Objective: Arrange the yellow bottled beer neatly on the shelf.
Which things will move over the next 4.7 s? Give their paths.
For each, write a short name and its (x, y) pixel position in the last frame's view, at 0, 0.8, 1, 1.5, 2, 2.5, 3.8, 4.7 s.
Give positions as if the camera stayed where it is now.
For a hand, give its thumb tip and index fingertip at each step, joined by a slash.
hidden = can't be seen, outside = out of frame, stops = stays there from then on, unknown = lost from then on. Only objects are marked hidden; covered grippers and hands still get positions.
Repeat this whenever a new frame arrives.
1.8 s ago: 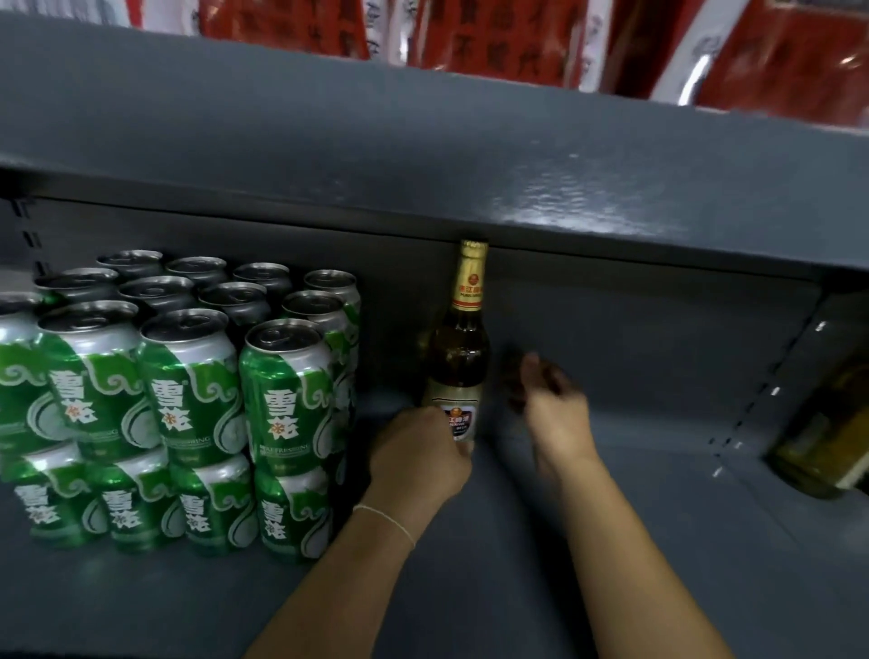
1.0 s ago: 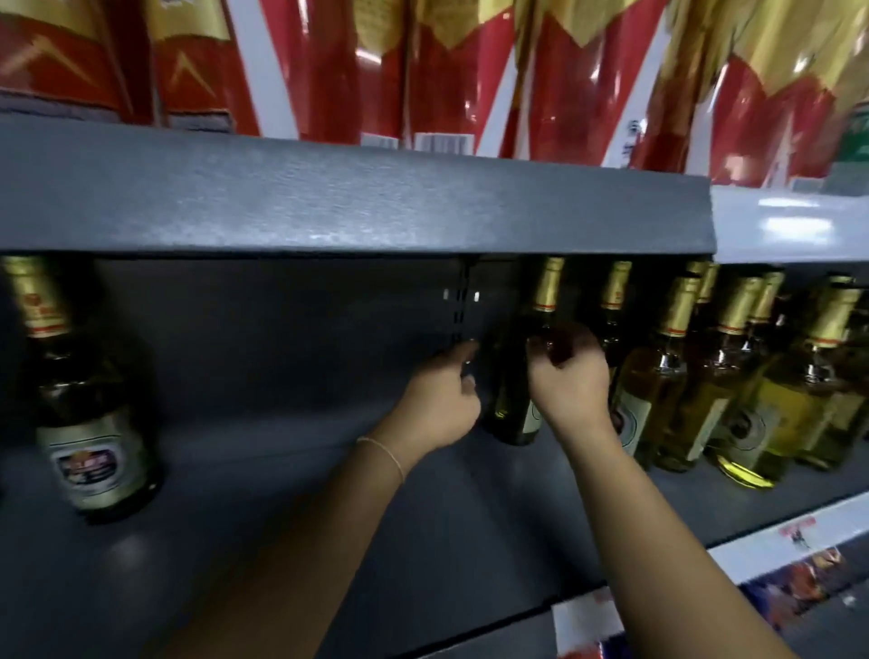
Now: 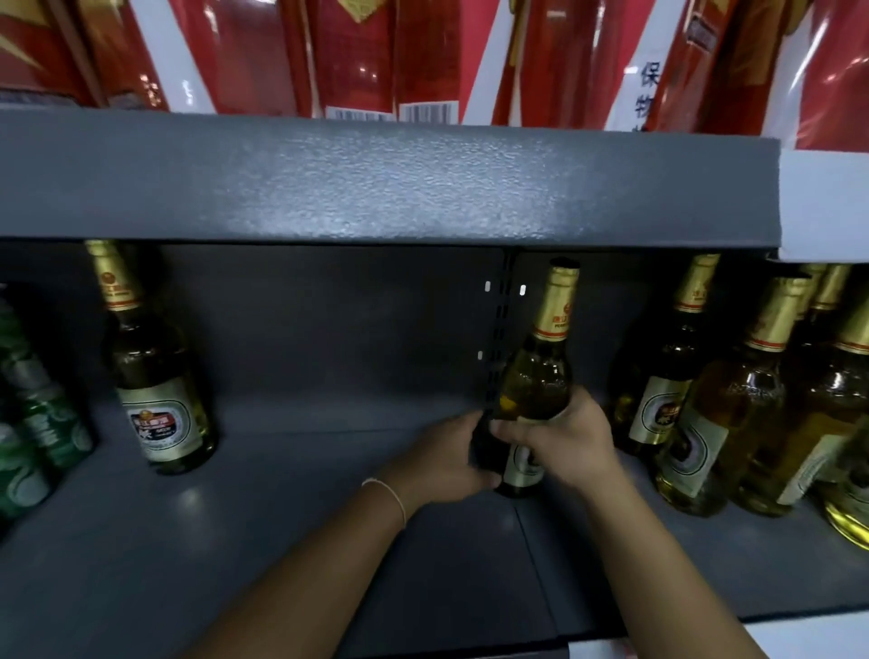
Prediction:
yellow beer bottle with gold neck: (535, 387) (242, 412) (156, 421) (73, 410) (75, 411) (112, 406) (100, 395) (100, 395)
left hand: (504, 477)/(498, 419) (231, 530)/(236, 467) (151, 544)/(159, 479) (98, 539)/(94, 478) (100, 530)/(113, 459) (112, 507)/(97, 443) (60, 505)/(58, 509) (525, 448)/(556, 403)
right hand: (490, 428)/(521, 402) (168, 483)/(235, 435) (71, 504)/(152, 448) outside/(87, 434) (19, 481)/(127, 430) (141, 492)/(153, 442) (144, 475)/(178, 421) (639, 430)/(674, 411)

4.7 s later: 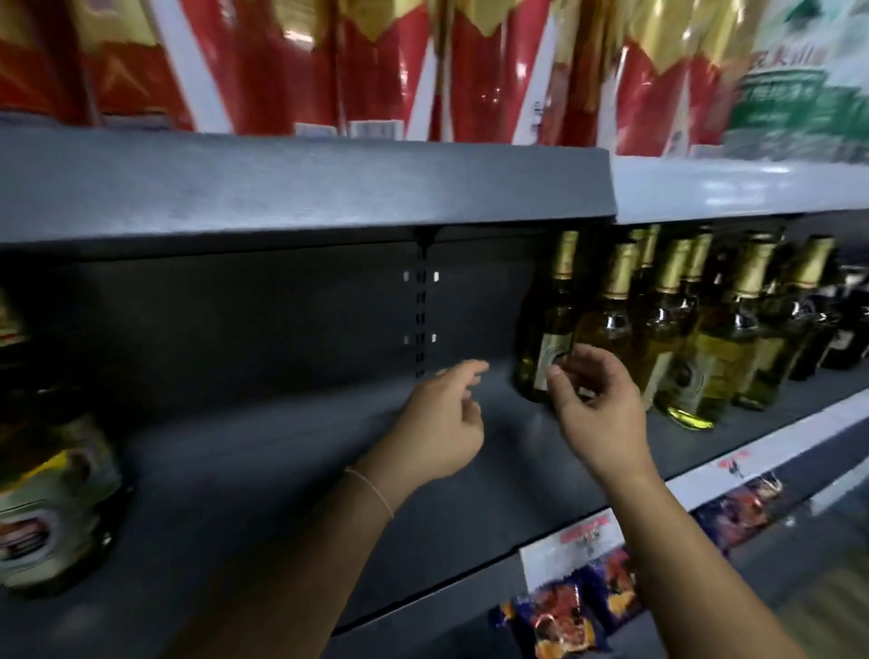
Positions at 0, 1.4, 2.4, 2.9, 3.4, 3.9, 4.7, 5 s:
yellow beer bottle with gold neck: (603, 329) (346, 411) outside outside outside stops
left hand: (469, 400)/(487, 361) (279, 471)/(289, 431) outside outside outside outside outside outside
right hand: (548, 369)/(569, 351) (321, 467)/(360, 384) outside outside outside/(42, 568) outside/(20, 560) outside/(10, 562) outside/(8, 558)

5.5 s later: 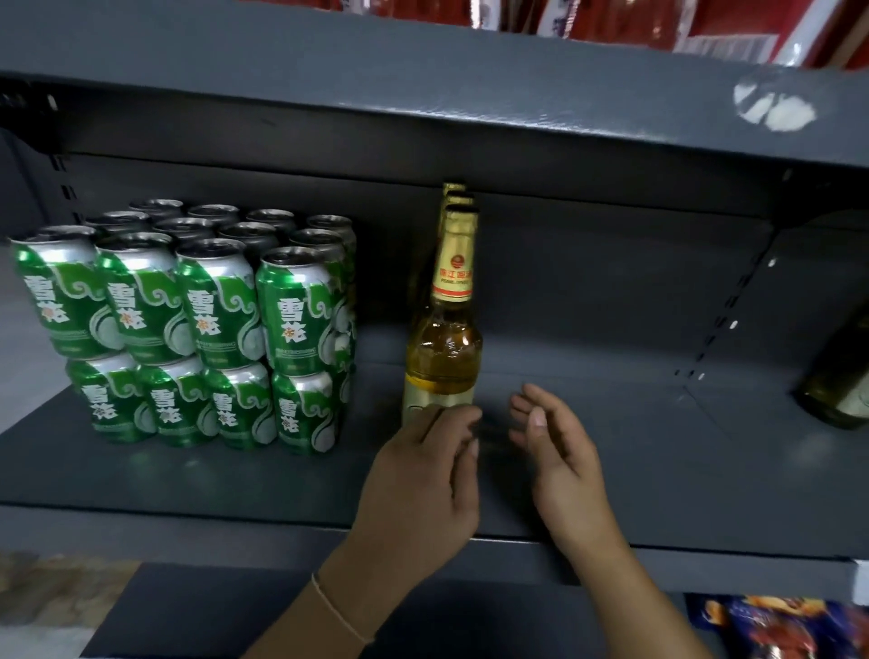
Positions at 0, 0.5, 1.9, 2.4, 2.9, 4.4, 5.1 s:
yellow beer bottle with gold neck: hidden outside outside (733, 346) (594, 326) (547, 317) (523, 307)
left hand: (473, 443)/(480, 416) (803, 395)/(795, 352) (860, 369)/(865, 340) (640, 349)/(640, 327) (532, 376)/(528, 333) (528, 398)/(496, 351) (514, 389)/(482, 354)
right hand: (531, 418)/(519, 386) (864, 394)/(837, 370) outside (669, 391)/(708, 322) (560, 354)/(593, 306) (546, 356)/(560, 324) (526, 375)/(534, 338)

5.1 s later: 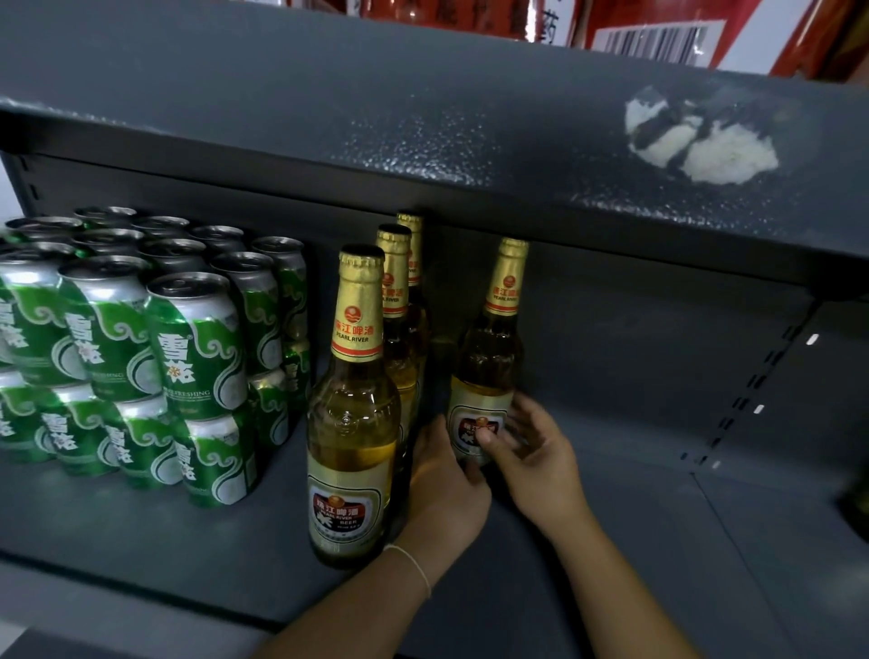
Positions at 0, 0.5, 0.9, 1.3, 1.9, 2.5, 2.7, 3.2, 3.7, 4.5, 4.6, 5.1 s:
yellow beer bottle with gold neck: (486, 361) (481, 358) (481, 358) (484, 360) (486, 331) stops
yellow beer bottle with gold neck: outside outside outside outside outside outside outside outside outside (591, 464) (554, 456) (489, 410)
left hand: (468, 455)/(440, 407) (472, 466)/(443, 401) (470, 469)/(447, 400) (469, 472)/(449, 403) (492, 448)/(498, 403) outside outside outside (831, 469)/(834, 428) (523, 469)/(531, 414) (497, 489)/(512, 423) (460, 500)/(437, 419)
right hand: (484, 441)/(500, 397) (484, 435)/(496, 398) (481, 435)/(494, 403) (485, 434)/(494, 403) (562, 400)/(563, 379) outside outside outside outside (549, 501)/(607, 399) (513, 491)/(573, 395) (455, 439)/(494, 382)

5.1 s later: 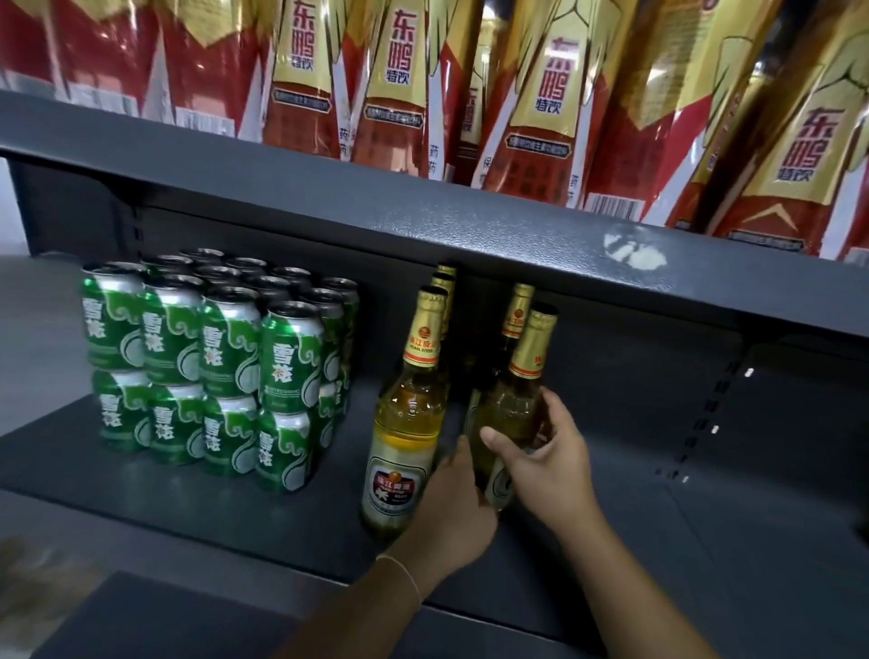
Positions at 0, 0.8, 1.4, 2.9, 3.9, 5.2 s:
yellow beer bottle with gold neck: (509, 412) (501, 409) (499, 406) (498, 401) stops
left hand: (486, 482)/(466, 421) (503, 480)/(470, 433) (484, 474)/(452, 429) (484, 470)/(453, 429) (572, 496)/(572, 451) outside
right hand: (483, 433)/(512, 391) (521, 453)/(523, 422) (501, 487)/(510, 437) (477, 493)/(503, 442) (603, 487)/(611, 460) outside

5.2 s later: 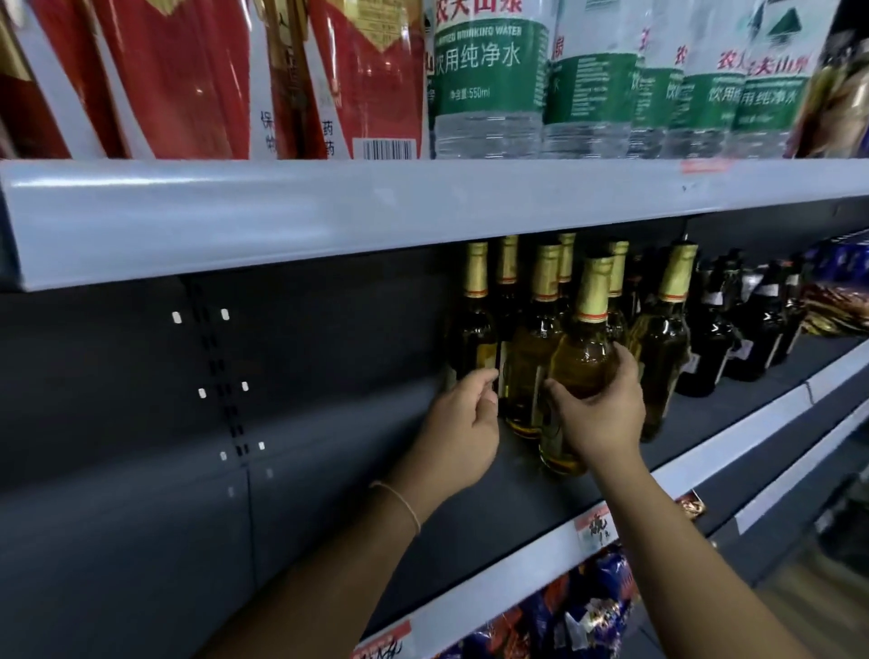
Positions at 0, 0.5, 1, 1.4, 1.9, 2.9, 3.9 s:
yellow beer bottle with gold neck: (581, 374) (450, 407) outside outside outside outside outside
left hand: (491, 388)/(499, 363) (376, 399)/(388, 368) outside outside outside outside outside
right hand: (543, 380)/(610, 342) (413, 447)/(470, 371) outside/(4, 508) outside outside outside outside

